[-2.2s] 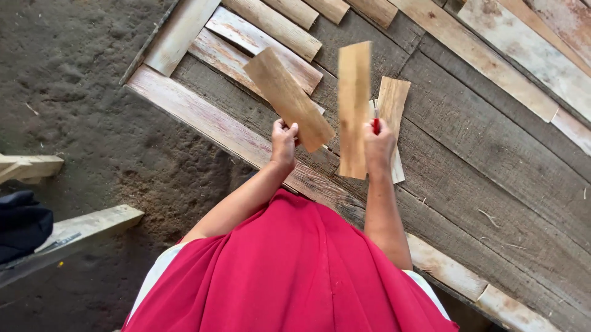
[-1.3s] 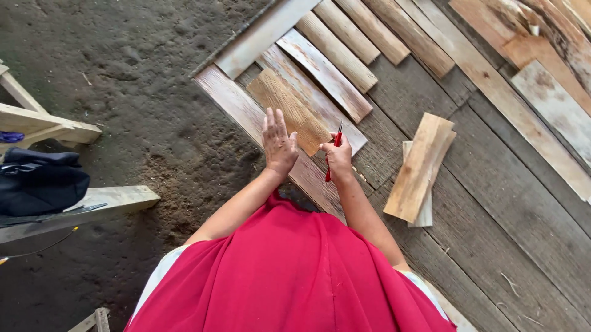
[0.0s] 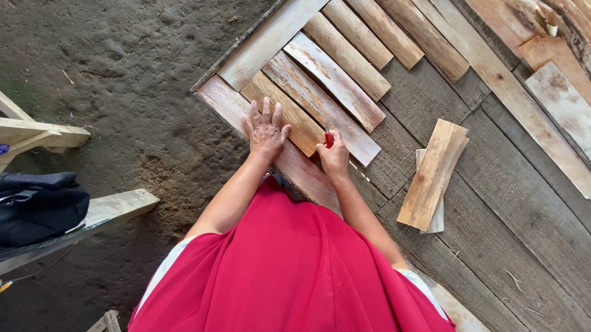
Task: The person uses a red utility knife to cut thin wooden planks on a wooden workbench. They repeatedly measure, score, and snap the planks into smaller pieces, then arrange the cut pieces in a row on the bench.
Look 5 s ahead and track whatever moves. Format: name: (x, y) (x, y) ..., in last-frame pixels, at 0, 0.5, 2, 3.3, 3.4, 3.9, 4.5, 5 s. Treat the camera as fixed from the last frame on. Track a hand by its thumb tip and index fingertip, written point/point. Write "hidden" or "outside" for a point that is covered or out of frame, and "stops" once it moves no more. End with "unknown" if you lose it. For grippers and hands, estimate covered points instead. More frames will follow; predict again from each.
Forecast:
red utility knife: (329, 140) (320, 143) (333, 147) (435, 196) (424, 194) (381, 197) (369, 198) (370, 199)
tan wooden plank: (431, 174) (431, 174) (431, 174) (399, 173) (390, 176) (366, 177) (358, 183) (358, 182)
left hand: (290, 127)/(278, 106) (294, 129)/(278, 103) (311, 130)/(308, 105) (392, 184)/(392, 183) (388, 183)/(387, 185) (370, 207)/(353, 216) (348, 190)/(350, 170) (351, 183)/(347, 163)
right hand: (319, 148)/(324, 137) (312, 149)/(321, 135) (326, 151)/(335, 144) (415, 201)/(419, 196) (409, 198)/(413, 188) (366, 209)/(387, 179) (357, 210)/(376, 181) (359, 209)/(377, 180)

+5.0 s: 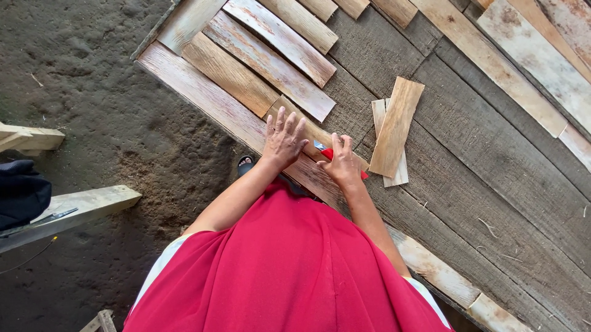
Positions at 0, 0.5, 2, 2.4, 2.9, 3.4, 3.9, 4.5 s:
red utility knife: (329, 154) (330, 155) (395, 146) (376, 143) (383, 152) (420, 183) (412, 218) (406, 217)
golden brown wooden plank: (396, 127) (396, 127) (390, 102) (355, 103) (372, 119) (405, 159) (399, 204) (394, 203)
left hand: (308, 141)/(303, 121) (311, 141)/(306, 118) (359, 138)/(356, 116) (340, 110)/(342, 112) (360, 131)/(361, 129) (357, 165)/(365, 156) (354, 180)/(359, 161) (356, 182)/(355, 161)
right hand: (318, 165)/(334, 134) (323, 165)/(336, 139) (386, 155)/(412, 126) (362, 149)/(389, 119) (362, 155)/(397, 134) (401, 191)/(424, 170) (401, 232)/(420, 201) (395, 231)/(414, 199)

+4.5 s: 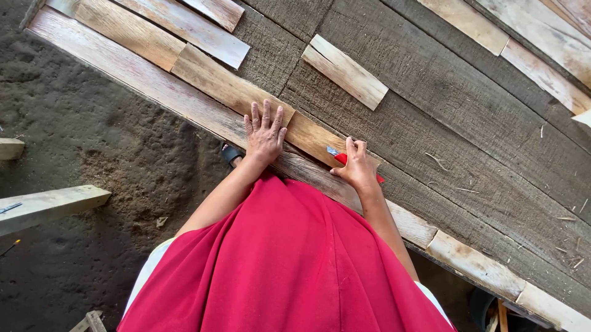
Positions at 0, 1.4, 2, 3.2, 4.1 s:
red utility knife: (343, 159) (374, 162) (329, 152) (375, 101) (378, 87)
left hand: (287, 130)/(282, 108) (299, 142)/(296, 116) (288, 134)/(282, 109) (314, 128)/(316, 102) (326, 98)/(326, 78)
right hand: (332, 174)/(348, 139) (362, 173)/(373, 160) (318, 165)/(332, 136) (364, 102)/(385, 96) (362, 99)/(382, 85)

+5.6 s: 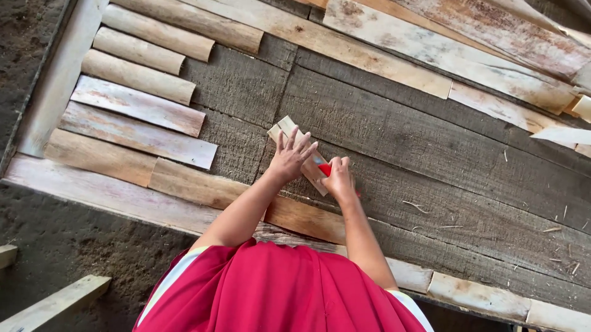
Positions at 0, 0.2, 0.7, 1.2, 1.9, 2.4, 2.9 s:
red utility knife: (325, 169) (332, 163) (328, 172) (316, 181) stops
pale split wooden plank: (304, 155) (302, 154) (273, 163) (261, 173) stops
left hand: (297, 167)/(316, 145) (294, 159)/(308, 150) (266, 161)/(272, 150) (206, 177)/(213, 159) (212, 177)/(216, 157) (220, 173)/(220, 156) (219, 171)/(219, 157)
right hand: (323, 183)/(329, 168) (331, 174)/(332, 165) (313, 170)/(319, 163) (301, 180)/(309, 171) (299, 179)/(307, 172) stops

